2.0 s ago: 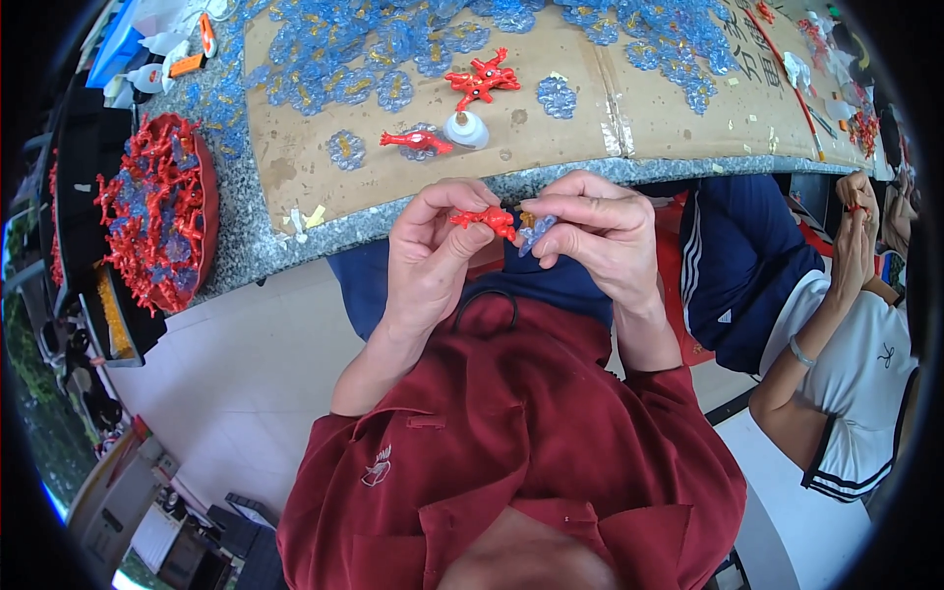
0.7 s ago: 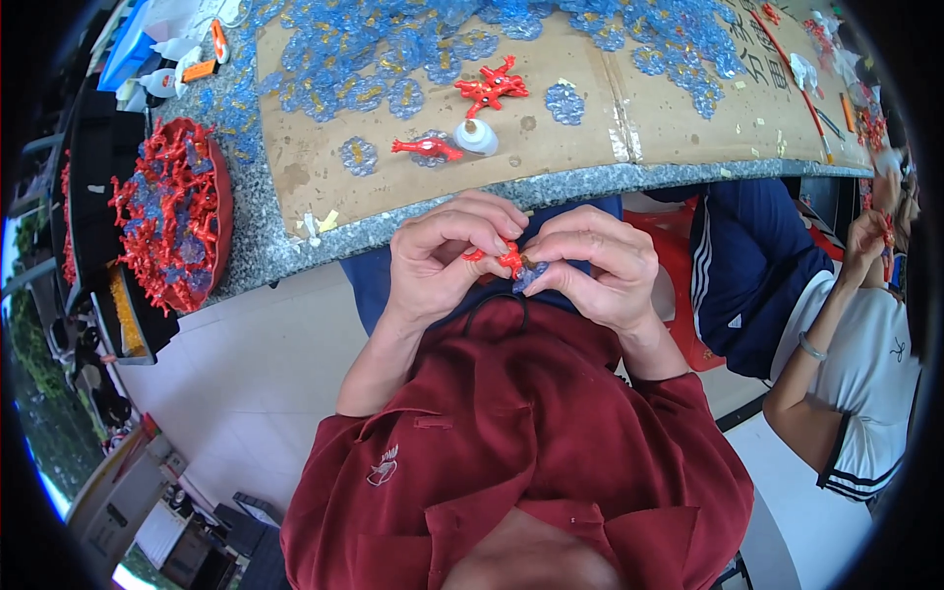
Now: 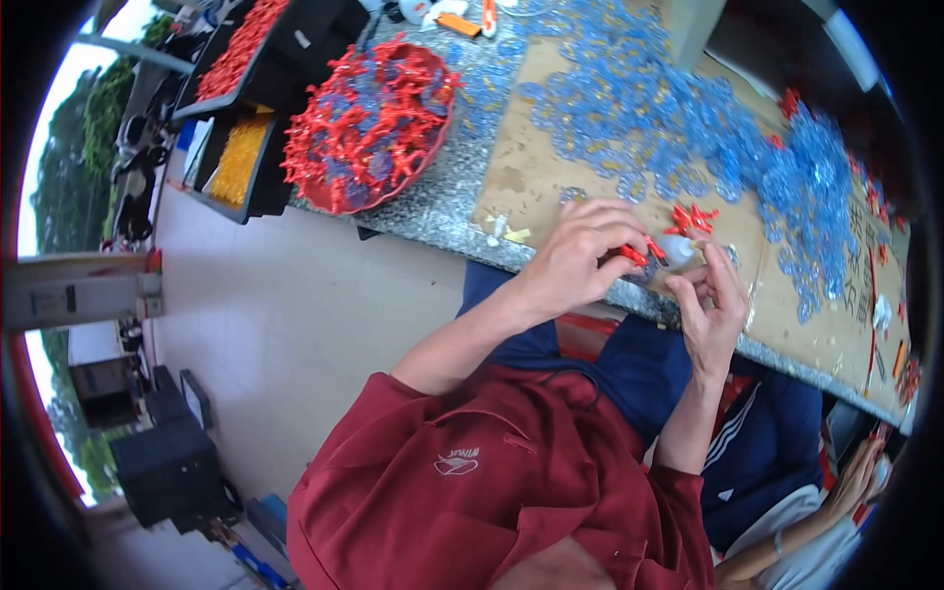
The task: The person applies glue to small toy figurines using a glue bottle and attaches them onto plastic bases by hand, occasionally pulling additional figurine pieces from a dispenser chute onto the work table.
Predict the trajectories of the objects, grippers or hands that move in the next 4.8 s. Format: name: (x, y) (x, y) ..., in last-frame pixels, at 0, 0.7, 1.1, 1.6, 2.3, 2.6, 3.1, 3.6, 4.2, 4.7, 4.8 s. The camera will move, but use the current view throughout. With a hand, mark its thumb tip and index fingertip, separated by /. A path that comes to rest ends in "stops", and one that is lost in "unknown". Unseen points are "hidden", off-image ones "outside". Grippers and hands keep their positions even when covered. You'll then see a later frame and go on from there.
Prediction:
red toy figurine: (633, 255) (263, 82) hidden hidden hidden hidden hidden hidden hidden hidden hidden
translucent blue plastic base: (645, 270) (286, 81) hidden hidden hidden hidden hidden hidden hidden hidden hidden
red figurine on blue base: (653, 248) (269, 71) hidden hidden hidden hidden hidden hidden hidden hidden hidden
red toy figurine: (681, 221) (681, 221) (681, 221) (681, 221) (625, 264) (613, 258) (623, 264) (625, 264) (604, 275) (623, 287) (620, 285)
white glue bottle: (676, 251) (675, 242) (676, 249) (715, 266) (716, 310) (703, 334) (698, 335) (703, 339) (652, 230) stops
left hand: (633, 267)/(637, 252) (283, 92)/(276, 81) (305, 62)/(306, 62) (654, 212)/(664, 189) (614, 253)/(628, 229) (598, 247)/(622, 241) (606, 253)/(630, 256) (608, 256)/(632, 253) (590, 263)/(608, 260) (607, 274)/(626, 274) (607, 273)/(628, 272)
right hand: (679, 275)/(695, 238) (673, 248)/(683, 223) (667, 261)/(686, 229) (691, 267)/(716, 247) (688, 316)/(718, 288) (666, 336)/(701, 308) (668, 339)/(698, 309) (667, 341)/(699, 313) (669, 246)/(688, 220) (712, 185)/(714, 173) (722, 206)/(725, 192)

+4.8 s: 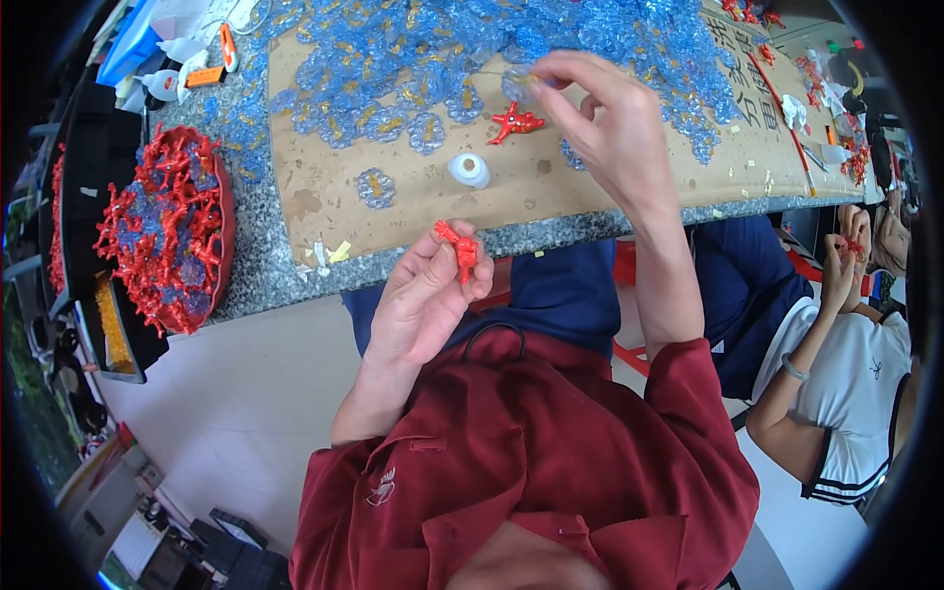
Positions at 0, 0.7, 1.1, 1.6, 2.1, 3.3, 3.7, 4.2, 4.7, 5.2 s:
red toy figurine: (462, 249) (501, 257) (513, 263) (505, 283) (504, 289) (501, 295) (496, 299) (324, 238) hidden hidden
translucent blue plastic base: (519, 84) (550, 269) (542, 278) (534, 297) (520, 315) (512, 317) (514, 320) (367, 230) hidden hidden
left hand: (441, 246)/(466, 230) (493, 264)/(498, 236) (505, 267)/(502, 245) (508, 295)/(502, 270) (499, 302)/(498, 285) (499, 297)/(498, 287) (497, 290)/(502, 288) (324, 246)/(316, 228) (195, 171)/(166, 153) (240, 172)/(195, 137)
right hand: (542, 96)/(539, 79) (555, 275)/(556, 248) (548, 280)/(551, 259) (535, 304)/(544, 275) (524, 322)/(537, 293) (522, 320)/(534, 302) (521, 319)/(529, 300) (530, 270)/(539, 233) (553, 223)/(558, 195) (477, 193)/(487, 157)

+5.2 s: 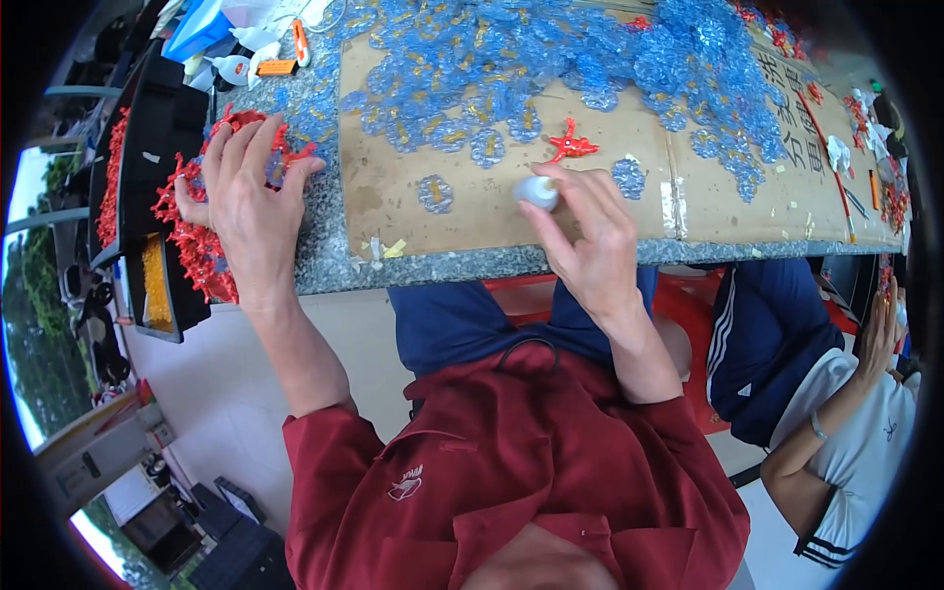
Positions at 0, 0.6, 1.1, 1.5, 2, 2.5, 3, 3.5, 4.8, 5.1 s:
red toy figurine: (569, 146) (572, 185) (573, 221) (557, 233) (518, 232) (527, 239) (530, 239) (528, 239) (505, 252) (553, 268)
white glue bottle: (535, 193) (700, 245) (632, 229) (614, 236) (630, 268) (621, 279) (624, 288) (635, 277) (543, 176) (543, 176)
translucent blue plastic base: hidden hidden hidden hidden hidden hidden hidden hidden (591, 158) (588, 246)
red toy figurine: (298, 155) (339, 143) stops
left hand: (313, 159)/(273, 120) (602, 177)/(616, 144) (548, 193)/(562, 175) (552, 253)/(547, 211) (521, 246)/(517, 209) (527, 255)/(527, 213) (534, 256)/(531, 217) (531, 257)/(529, 220) (500, 266)/(509, 220) (544, 283)/(559, 241)
right hand: (534, 209)/(546, 177) (680, 244)/(706, 210) (598, 237)/(617, 193) (579, 246)/(593, 202) (599, 273)/(623, 232) (583, 294)/(610, 245) (583, 302)/(610, 255) (600, 291)/(624, 244) (599, 172)/(602, 141) (592, 261)/(595, 224)

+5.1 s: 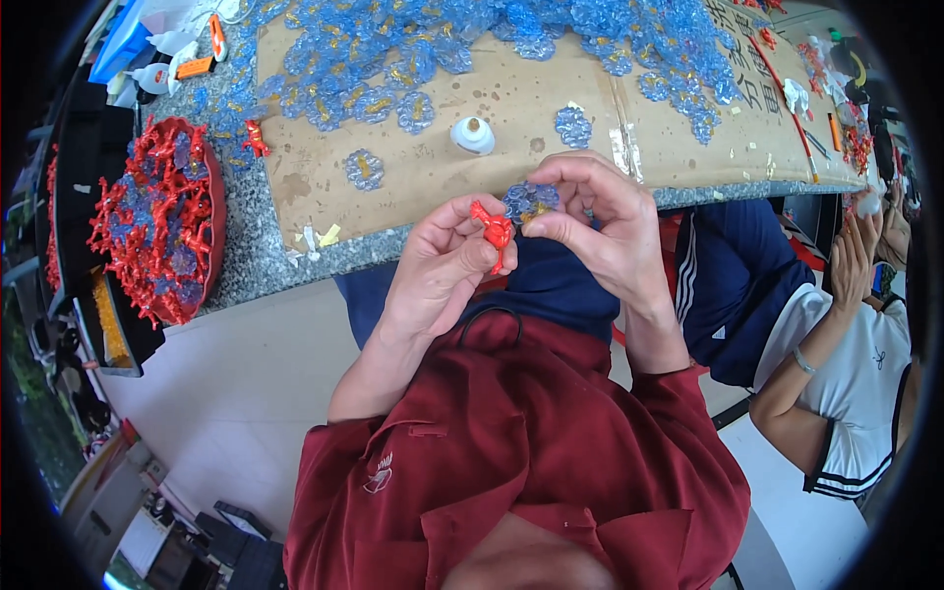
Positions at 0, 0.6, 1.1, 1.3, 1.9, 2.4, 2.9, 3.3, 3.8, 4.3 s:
red toy figurine: (496, 233) (490, 237) (485, 231) (487, 232) (500, 243) (494, 244) (506, 249) (497, 262) (507, 275) (509, 274)
translucent blue plastic base: (531, 204) (520, 218) (514, 215) (522, 215) (538, 239) (533, 250) (539, 258) (522, 281) stops
left hand: (487, 250)/(497, 203) (495, 259)/(491, 215) (494, 253)/(474, 201) (501, 253)/(475, 208) (509, 258)/(483, 233) (506, 256)/(481, 237) (507, 255)/(497, 244) (504, 276)/(494, 248) (500, 278)/(502, 259) (502, 276)/(507, 258)
right hand: (537, 220)/(535, 179) (539, 242)/(524, 200) (533, 248)/(531, 223) (528, 254)/(528, 232) (553, 243)/(556, 203) (538, 255)/(534, 224) (541, 261)/(539, 234) (526, 280)/(527, 255) stops

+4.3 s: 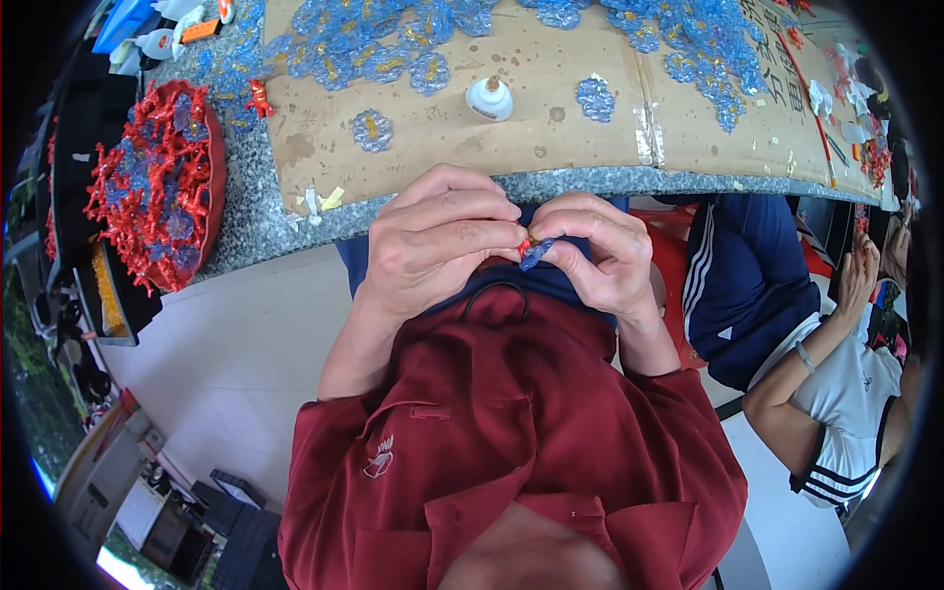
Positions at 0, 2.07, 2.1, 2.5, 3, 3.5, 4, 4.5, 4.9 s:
red toy figurine: (524, 246) (278, 139) stops
white glue bottle: (490, 99) (597, 95) (616, 92) (626, 76) (574, 94) (669, 82) (639, 106) (559, 91) (509, 73)
translucent blue plastic base: (535, 254) (293, 138) (293, 138) (293, 138) (293, 138) (293, 138) (293, 138) (293, 138) hidden
pile of translucent blue bases: (394, 32) (394, 32) (394, 32) (414, 7) outside outside outside stops
left hand: (514, 248)/(522, 228) (455, 113)/(445, 64) (454, 114)/(443, 65) (457, 106)/(357, 19) (523, 77)/outside (617, 65)/outside (591, 50)/outside (304, 62)/(307, 1) (293, 103)/(271, 36)
right hand: (537, 248)/(537, 231) (573, 125)/(593, 99) (592, 115)/(613, 92) (604, 90)/(621, 71) (558, 113)/(575, 88) (654, 88)/(663, 73) (633, 115)/(644, 85) (549, 107)/(561, 77) (509, 87)/(522, 58)

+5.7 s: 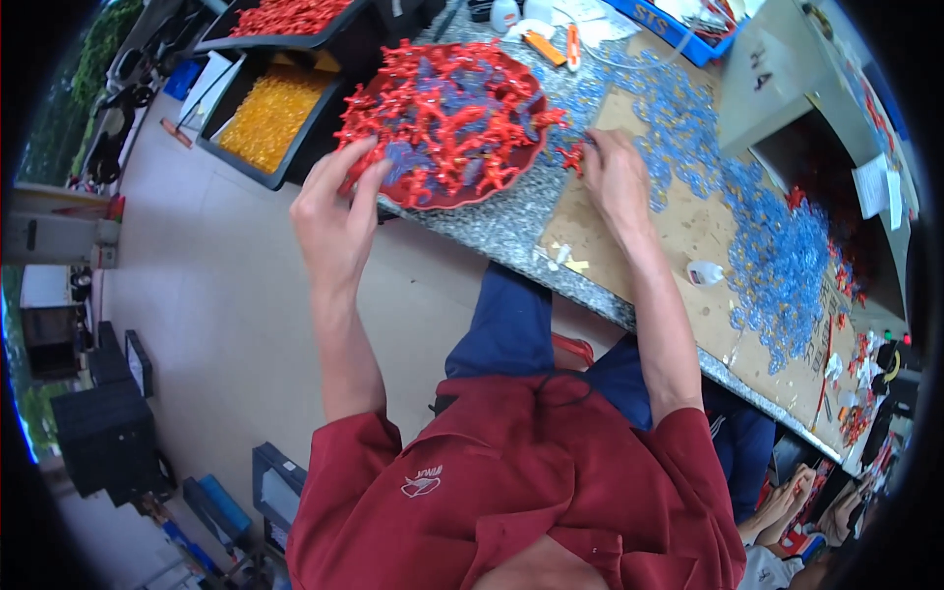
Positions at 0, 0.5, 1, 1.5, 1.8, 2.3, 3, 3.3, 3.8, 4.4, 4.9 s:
red toy figurine: (571, 158) (574, 81) hidden hidden hidden hidden hidden hidden hidden hidden hidden
small bunch of translucent blue bases: (664, 118) (664, 118) (664, 118) (667, 119) (669, 120) (670, 120) (661, 162) (672, 172) (672, 172) (660, 170) (674, 165)
left hand: (391, 164)/(379, 141) (422, 143)/(394, 101) (354, 177)/(343, 152) (552, 264)/(563, 230) (565, 207)/(555, 162) (564, 190)/(544, 144) (638, 201)/(618, 152) (622, 224)/(629, 192) (588, 215)/(595, 201) (646, 98)/(603, 69) (647, 119)/(640, 98)
right hand: (593, 146)/(597, 131) (576, 66)/(571, 61) (539, 52)/(545, 55) (562, 111)/(559, 88) (568, 102)/(567, 83) (561, 170)/(537, 101) (654, 158)/(634, 132) (605, 96)/(587, 76) (642, 116)/(635, 104) (612, 77)/(605, 55) (662, 105)/(661, 99)

